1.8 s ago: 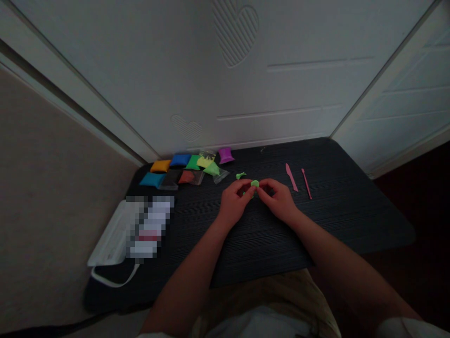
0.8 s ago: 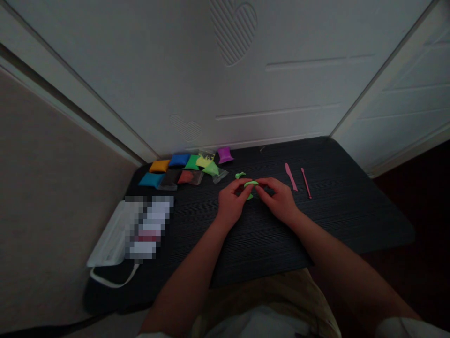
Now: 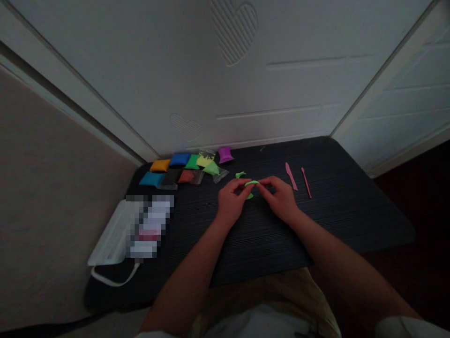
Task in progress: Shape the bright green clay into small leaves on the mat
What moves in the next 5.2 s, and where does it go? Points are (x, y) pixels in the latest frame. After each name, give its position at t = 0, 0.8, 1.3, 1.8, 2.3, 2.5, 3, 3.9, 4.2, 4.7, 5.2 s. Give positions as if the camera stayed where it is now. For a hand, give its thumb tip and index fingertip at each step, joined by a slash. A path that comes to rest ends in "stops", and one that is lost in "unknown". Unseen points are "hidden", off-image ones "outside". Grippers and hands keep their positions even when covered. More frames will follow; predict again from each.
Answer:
left hand: (253, 186)/(252, 181) (248, 184)/(250, 178) (252, 187)/(250, 178) (255, 188)/(257, 187) stops

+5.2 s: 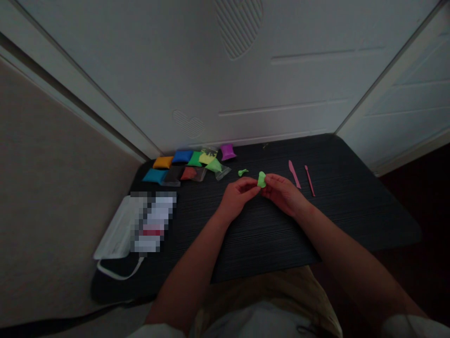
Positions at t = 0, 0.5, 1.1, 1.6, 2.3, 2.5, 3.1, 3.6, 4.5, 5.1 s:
bright green clay piece: (262, 179) (262, 179) (252, 185) (258, 186) stops
left hand: (260, 189)/(261, 184) (261, 191)/(261, 185) (251, 181)/(252, 180) (256, 186)/(258, 180) (255, 186)/(257, 181) (256, 185)/(255, 179) (257, 186)/(257, 182) stops
right hand: (266, 180)/(263, 181) (266, 179)/(263, 180) (261, 193)/(253, 184) (261, 186)/(258, 186) (261, 186)/(256, 181) (261, 186)/(257, 182) (262, 184)/(258, 183) stops

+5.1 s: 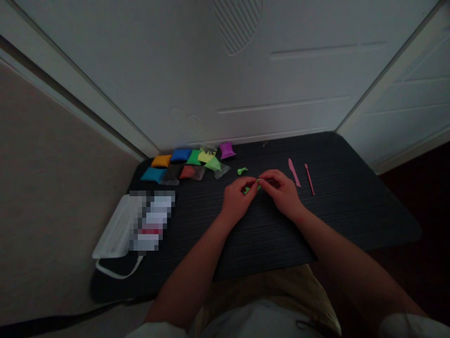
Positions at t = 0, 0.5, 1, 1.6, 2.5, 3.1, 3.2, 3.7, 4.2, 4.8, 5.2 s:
left hand: (257, 185)/(258, 182) (257, 184)/(256, 181) (256, 183)/(255, 180) (257, 184)/(256, 178) (254, 185)/(254, 176) (254, 183)/(253, 172) (255, 184)/(252, 171) (256, 184)/(250, 169) (255, 183)/(247, 166) stops

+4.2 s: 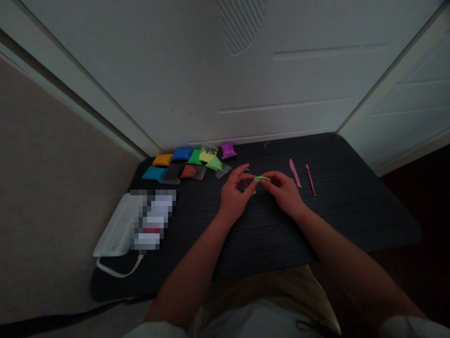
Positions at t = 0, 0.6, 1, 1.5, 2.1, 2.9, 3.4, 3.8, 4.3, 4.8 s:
left hand: (256, 183)/(248, 166) (254, 183)/(247, 166) (254, 182)/(246, 166) (246, 183)/(251, 174) (256, 190)/(259, 175) (255, 187)/(256, 172) (256, 186)/(255, 171) (255, 186)/(254, 170) (257, 185)/(254, 171) (257, 185)/(255, 175)

